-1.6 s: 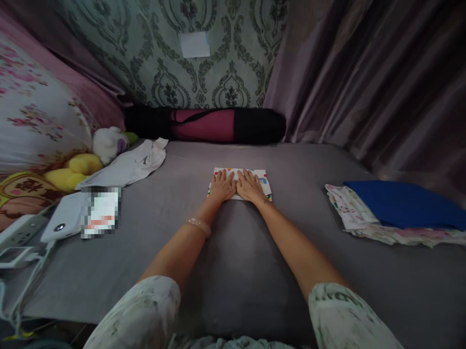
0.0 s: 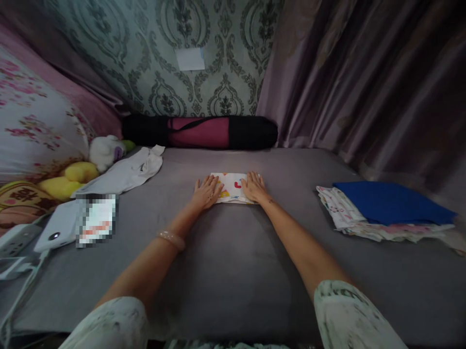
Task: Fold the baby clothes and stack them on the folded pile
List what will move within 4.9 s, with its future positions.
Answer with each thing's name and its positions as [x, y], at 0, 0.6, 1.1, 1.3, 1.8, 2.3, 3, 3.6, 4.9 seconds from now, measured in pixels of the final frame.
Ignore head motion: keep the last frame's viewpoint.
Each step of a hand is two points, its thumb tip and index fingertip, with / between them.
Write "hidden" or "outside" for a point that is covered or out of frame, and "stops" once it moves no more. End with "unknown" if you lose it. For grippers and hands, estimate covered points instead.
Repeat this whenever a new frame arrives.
left hand: [222, 187]/[219, 178] [216, 187]/[216, 180] [212, 187]/[213, 179] [210, 186]/[211, 179] [205, 184]/[207, 177] [204, 182]/[206, 177] [200, 178]/[204, 175] [213, 187]/[216, 179] [221, 191]/[217, 181]
right hand: [243, 181]/[249, 174] [239, 180]/[245, 173] [231, 183]/[235, 175] [227, 181]/[232, 173] [223, 181]/[229, 174] [215, 181]/[222, 174] [205, 185]/[210, 176] [217, 182]/[218, 175] [244, 179]/[248, 172]

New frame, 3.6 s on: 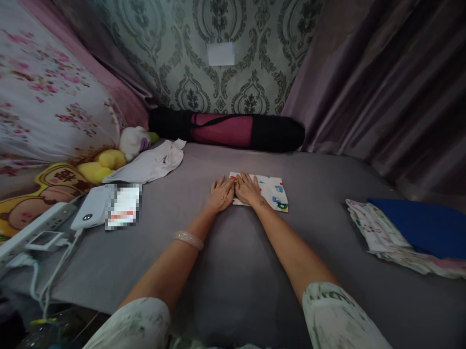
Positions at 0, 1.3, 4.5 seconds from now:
white baby garment with colorful print: [256, 191] [256, 191] outside
left hand: [232, 188]/[235, 179] [241, 193]/[237, 182] [413, 216]/[411, 220]
right hand: [237, 183]/[237, 175] [265, 182]/[269, 175] outside

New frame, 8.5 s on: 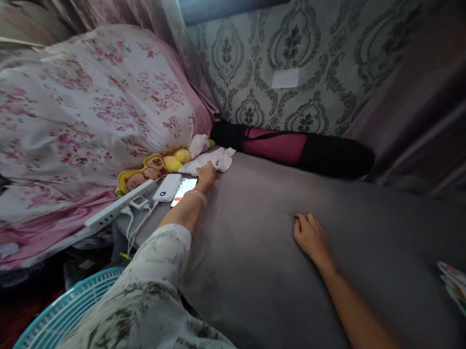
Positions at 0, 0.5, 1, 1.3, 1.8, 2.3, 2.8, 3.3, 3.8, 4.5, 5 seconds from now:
white long-sleeved baby shirt: [211, 160] [230, 170] [249, 181] [257, 188] [271, 191] [298, 216] [290, 213] [297, 213] [298, 212] [302, 199] [307, 179]
left hand: [213, 169]/[211, 167] [254, 175]/[256, 175] [289, 199]/[292, 201] [306, 219]/[308, 220] [287, 209]/[295, 205] [303, 213]/[307, 211] [305, 214]/[306, 214] [280, 196]/[282, 197] [277, 200]/[276, 196] [284, 175]/[282, 174] [290, 138]/[283, 138]
right hand: [298, 221]/[294, 216] [298, 221]/[293, 217] [302, 221]/[303, 206] [306, 222]/[301, 211] [346, 214]/[345, 215] [353, 234]/[355, 239] [314, 218]/[307, 209] [336, 214]/[331, 214] [336, 215]/[332, 217] [371, 210]/[369, 214] [424, 163]/[411, 164]

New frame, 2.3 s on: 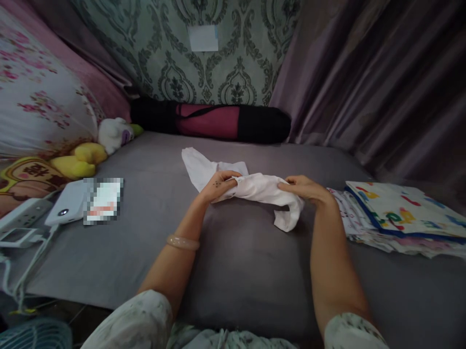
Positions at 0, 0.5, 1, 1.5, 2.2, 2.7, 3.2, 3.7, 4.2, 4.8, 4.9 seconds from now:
white long-sleeved baby shirt: [244, 185] [237, 184] [242, 181] [243, 181] [241, 175] [239, 153] [243, 153] [244, 128] [252, 130] [238, 175] [232, 201]
left hand: [238, 182]/[243, 179] [241, 182]/[244, 182] [218, 172]/[221, 172] [218, 176]/[218, 172] [204, 148]/[205, 148] [190, 102]/[188, 105] [202, 85]/[196, 84] [204, 74]/[202, 78] [201, 69]/[204, 73] [167, 74]/[168, 82] [186, 109]/[186, 112]
right hand: [278, 187]/[281, 190] [250, 183]/[244, 177] [266, 174]/[264, 176] [266, 175]/[266, 178] [282, 164]/[283, 168] [303, 114]/[298, 117] [304, 94]/[298, 100] [303, 88]/[299, 94] [309, 72]/[302, 85] unknown

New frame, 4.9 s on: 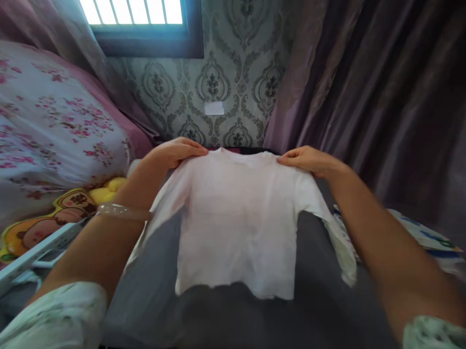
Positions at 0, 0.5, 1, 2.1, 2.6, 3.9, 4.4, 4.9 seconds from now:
white long-sleeved baby shirt: [239, 219] [238, 243] [237, 227] [237, 216] [241, 213] [237, 213] stops
left hand: [209, 154]/[207, 156] [217, 195]/[220, 195] [218, 188]/[219, 188] [233, 192]/[227, 187] [249, 193]/[251, 188] [264, 197]/[263, 192] stops
right hand: [271, 166]/[276, 171] [259, 198]/[259, 200] [256, 192]/[258, 193] [244, 191]/[247, 186] [284, 211]/[291, 217] unknown

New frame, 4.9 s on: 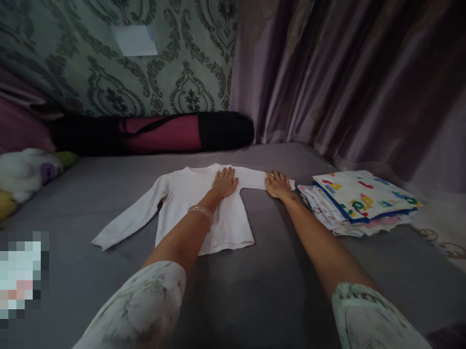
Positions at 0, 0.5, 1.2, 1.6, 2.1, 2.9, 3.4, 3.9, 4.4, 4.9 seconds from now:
left hand: [238, 179]/[235, 171] [202, 200]/[205, 189] [113, 222]/[108, 223] [112, 223]/[106, 225] [88, 203]/[93, 201] [157, 188]/[157, 181] [110, 202]/[110, 194] [112, 211]/[109, 211] [158, 249]/[148, 259] [156, 252]/[148, 252]
right hand: [266, 178]/[267, 172] [224, 177]/[225, 168] [201, 174]/[206, 165] [172, 180]/[172, 173] [161, 184]/[168, 174] [166, 184]/[167, 175] [165, 185]/[167, 175] [228, 183]/[225, 186] [243, 231]/[254, 240] [246, 231]/[248, 228]

